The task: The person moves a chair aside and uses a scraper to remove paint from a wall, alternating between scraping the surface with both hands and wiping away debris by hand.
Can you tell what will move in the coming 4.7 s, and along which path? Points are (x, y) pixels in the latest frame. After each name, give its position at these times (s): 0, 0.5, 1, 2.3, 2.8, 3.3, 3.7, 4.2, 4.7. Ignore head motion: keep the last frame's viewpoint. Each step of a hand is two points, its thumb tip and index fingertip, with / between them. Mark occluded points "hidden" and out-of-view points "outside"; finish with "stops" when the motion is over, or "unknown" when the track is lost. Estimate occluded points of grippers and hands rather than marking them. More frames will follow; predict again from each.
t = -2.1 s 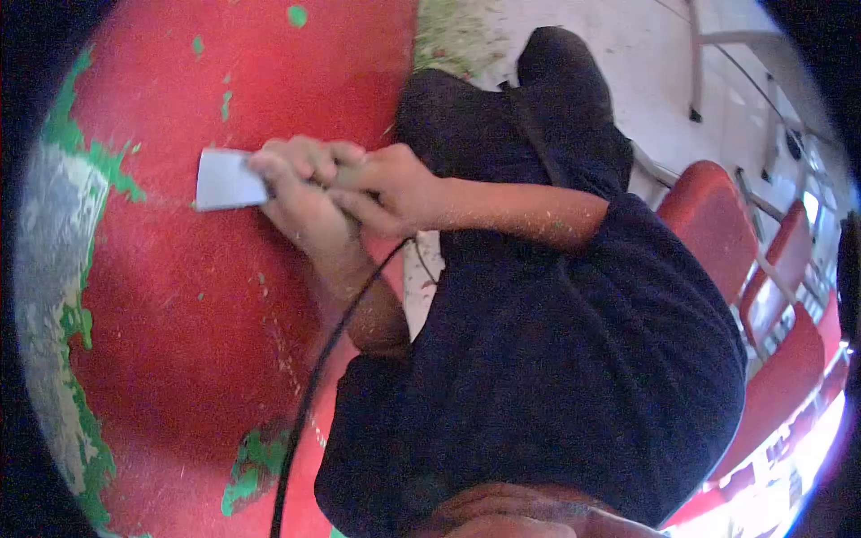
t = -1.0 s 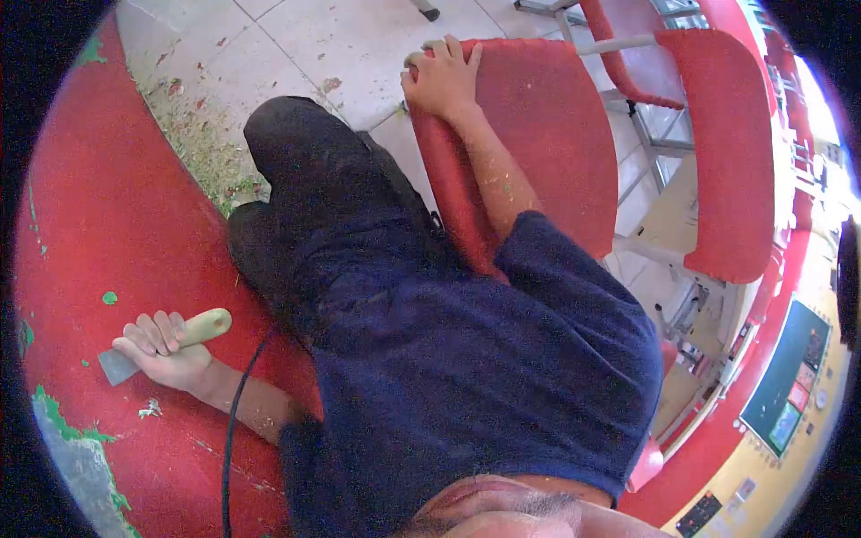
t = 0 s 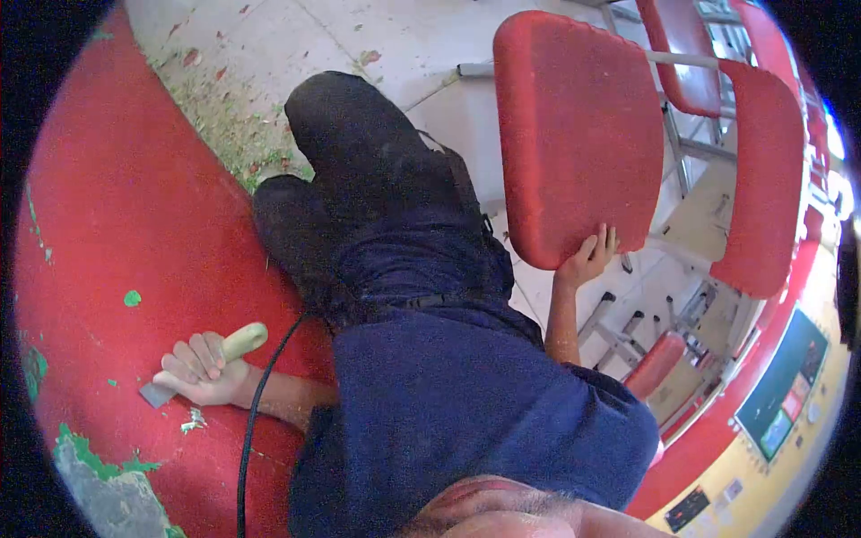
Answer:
metal paint scraper with cream handle: (204, 363) (203, 383) (227, 411) (215, 380) (228, 375) (239, 375) (243, 387) (187, 186) (165, 230)
red padded chair with metal frame: (585, 141) (583, 72) (567, 57) stops
left hand: (155, 376)/(192, 381) (157, 401)/(191, 399) (189, 425)/(207, 401) (190, 394)/(206, 367) (205, 383)/(226, 367) (207, 383)/(228, 370) (212, 401)/(232, 377) (201, 384)/(180, 404) (219, 431)/(206, 430)
right hand: (595, 238)/(603, 225) (581, 107)/(588, 101) (316, 345)/(264, 322) (242, 366)/(223, 363) (256, 368)/(239, 365) (258, 368)/(246, 366) (260, 378)/(257, 372) (195, 180)/(190, 184) (173, 222)/(177, 230)

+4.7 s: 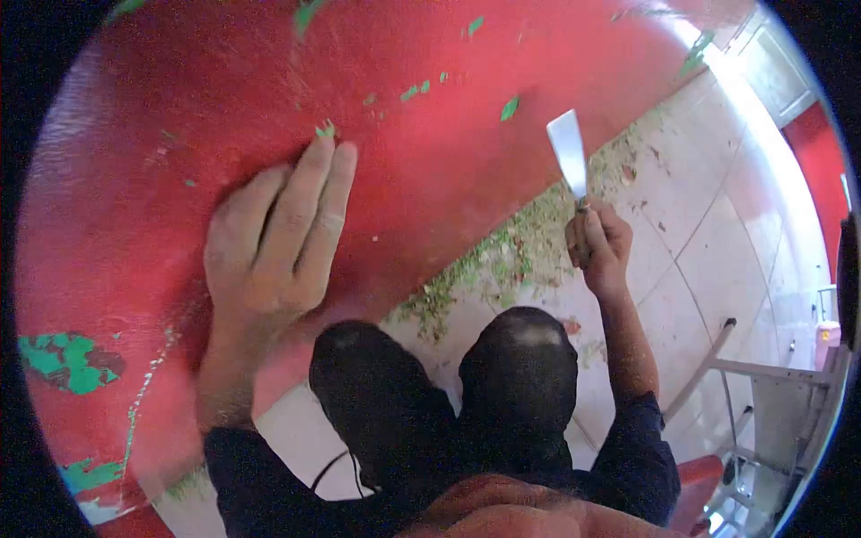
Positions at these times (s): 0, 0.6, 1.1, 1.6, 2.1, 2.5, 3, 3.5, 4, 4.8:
metal paint scraper with cream handle: (580, 191) (522, 212) (583, 276) (704, 316) (616, 183) (423, 270) (380, 224) (388, 235) (391, 254) (466, 237)
left hand: (320, 198)/(330, 169) (328, 97)/(352, 9) (277, 244)/(262, 230) (226, 307)/(193, 298) (263, 329)/(248, 301) (370, 245)/(428, 196) (341, 190)/(392, 204) (358, 189)/(395, 212) (372, 221)/(403, 240) (417, 124)/(484, 171)
right hand: (591, 210)/(570, 204) (535, 243)/(519, 211) (588, 259)/(575, 246) (702, 336)/(698, 317) (623, 215)/(603, 169) (456, 308)/(432, 268) (410, 280)/(397, 247) (416, 287)/(402, 245) (415, 297)/(402, 265) (474, 302)/(464, 262)

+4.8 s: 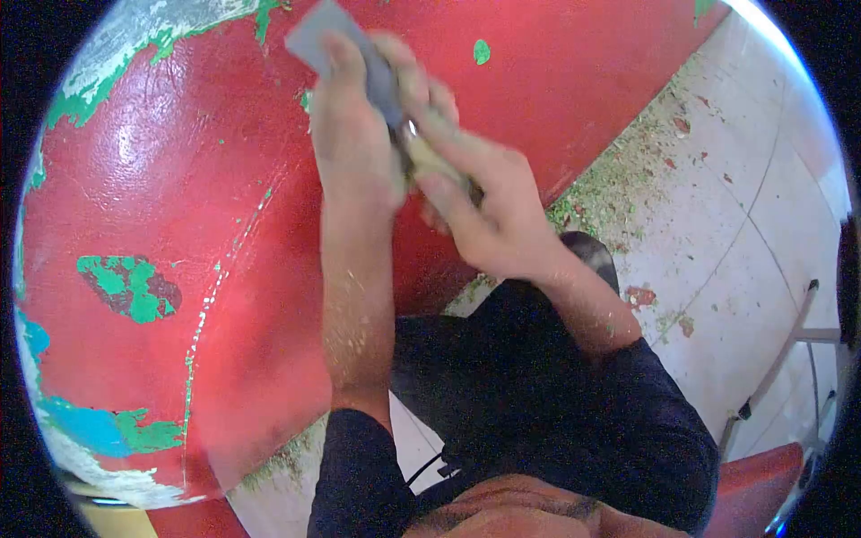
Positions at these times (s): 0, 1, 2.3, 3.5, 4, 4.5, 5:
metal paint scraper with cream handle: (393, 110) (314, 59) (465, 138) (356, 68) (410, 162) (520, 146) (397, 188)
left hand: (323, 47)/(390, 62) (288, 19)/(320, 43) (419, 102)/(435, 109) (332, 23)/(364, 41) (367, 114)/(408, 134) (370, 133)/(333, 116) (333, 153)/(381, 135)
right hand: (428, 173)/(405, 136) (350, 88)/(336, 44) (499, 165)/(472, 125) (391, 83)/(395, 96) (438, 182)/(429, 164) (523, 173)/(524, 140) (419, 207)/(406, 180)

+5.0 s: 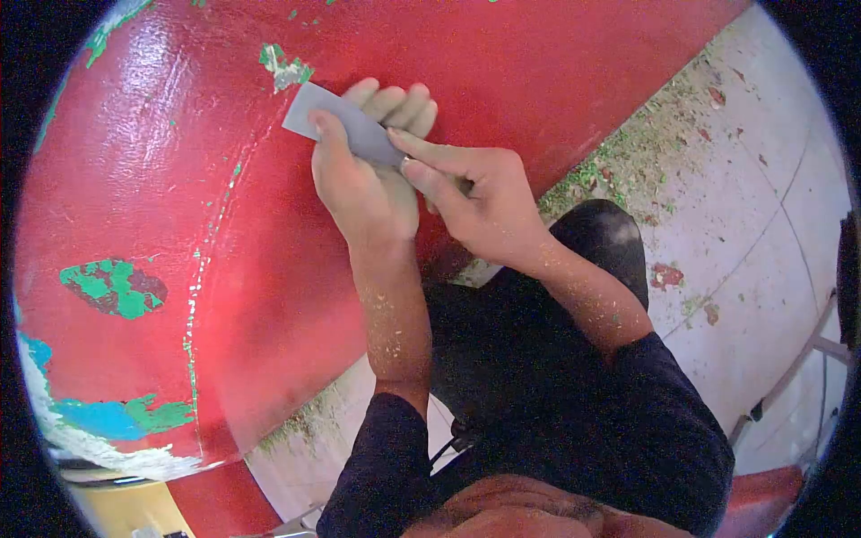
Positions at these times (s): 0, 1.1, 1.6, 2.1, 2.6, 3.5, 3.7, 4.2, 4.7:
metal paint scraper with cream handle: (387, 151) (376, 139) (344, 117) (389, 127) (400, 107) (393, 123) (396, 121) (340, 106) (314, 89)
left hand: (304, 115)/(366, 87) (314, 92)/(358, 84) (287, 70)/(336, 79) (315, 71)/(378, 73) (334, 58)/(391, 71) (345, 82)/(393, 92) (353, 86)/(396, 99) (309, 73)/(344, 94) (302, 54)/(345, 75)
right hand: (416, 174)/(399, 140) (410, 171)/(412, 172) (384, 150)/(385, 153) (418, 160)/(402, 127) (433, 158)/(417, 128) (422, 159)/(410, 147) (436, 175)/(426, 167) (394, 155)/(375, 129) (356, 123)/(341, 108)

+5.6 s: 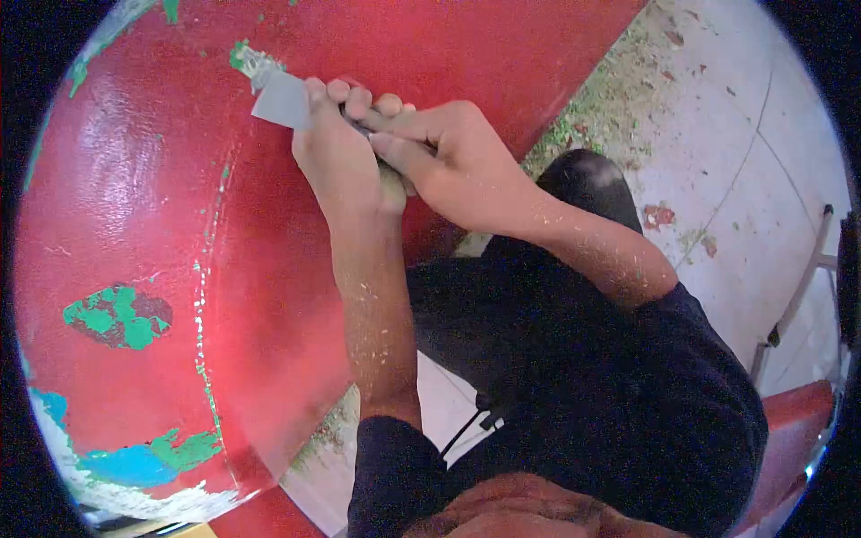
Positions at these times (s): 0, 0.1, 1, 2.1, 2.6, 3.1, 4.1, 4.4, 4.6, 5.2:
metal paint scraper with cream handle: (352, 124) (316, 93) (324, 99) (277, 46) (532, 55) (595, 43) (303, 111) (310, 95) (315, 104) (298, 82)
left hand: (297, 75)/(331, 83) (285, 60)/(318, 70) (282, 58)/(318, 68) (236, 14)/(281, 16) (348, 81)/(348, 4) unknown
right hand: (370, 129)/(366, 129) (354, 118)/(357, 118) (364, 131)/(355, 129) (313, 88)/(297, 56) (543, 65)/(528, 52) (599, 55)/(584, 53) (381, 157)/(331, 110) (370, 142)/(349, 111) (371, 131)/(351, 106) (351, 122)/(337, 99)

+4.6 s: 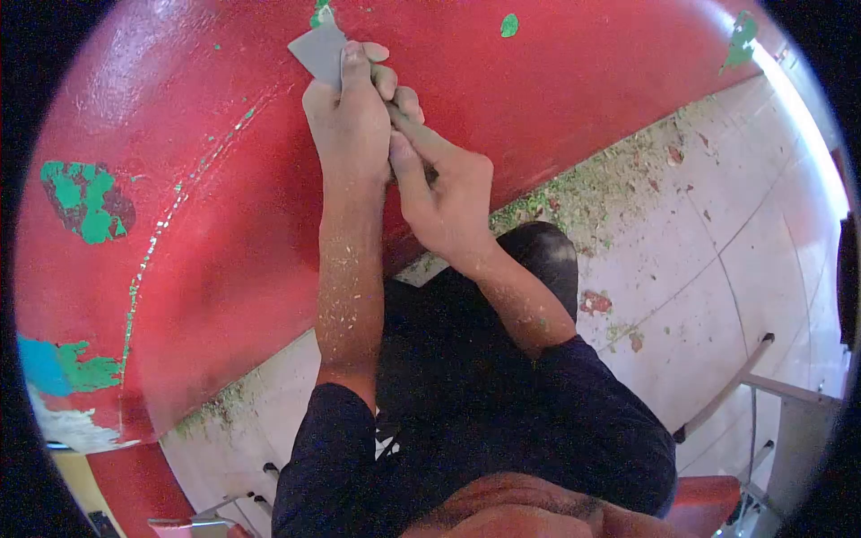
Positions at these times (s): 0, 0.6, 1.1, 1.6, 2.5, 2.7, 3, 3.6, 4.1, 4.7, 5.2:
metal paint scraper with cream handle: (363, 97) (359, 70) (364, 80) (373, 82) (355, 11) (366, 77) (364, 73) (352, 76) (369, 103) (347, 76) (358, 61)
left hand: (350, 49)/(384, 57) (353, 20)/(376, 33) (354, 20)/(381, 44) (351, 36)/(384, 65) outside/(376, 16) (354, 27)/(376, 55) (357, 21)/(374, 51) (343, 22)/(368, 49) (357, 48)/(378, 75) (322, 24)/(346, 53) (356, 6)/(369, 43)
right hand: (397, 142)/(390, 113) (382, 126)/(380, 101) (395, 149)/(387, 114) (393, 137)/(385, 97) (376, 69)/(367, 36) (391, 117)/(383, 91) (389, 114)/(380, 82) (378, 126)/(369, 97) (382, 150)/(373, 122) (376, 142)/(373, 118) (375, 120)/(376, 86)

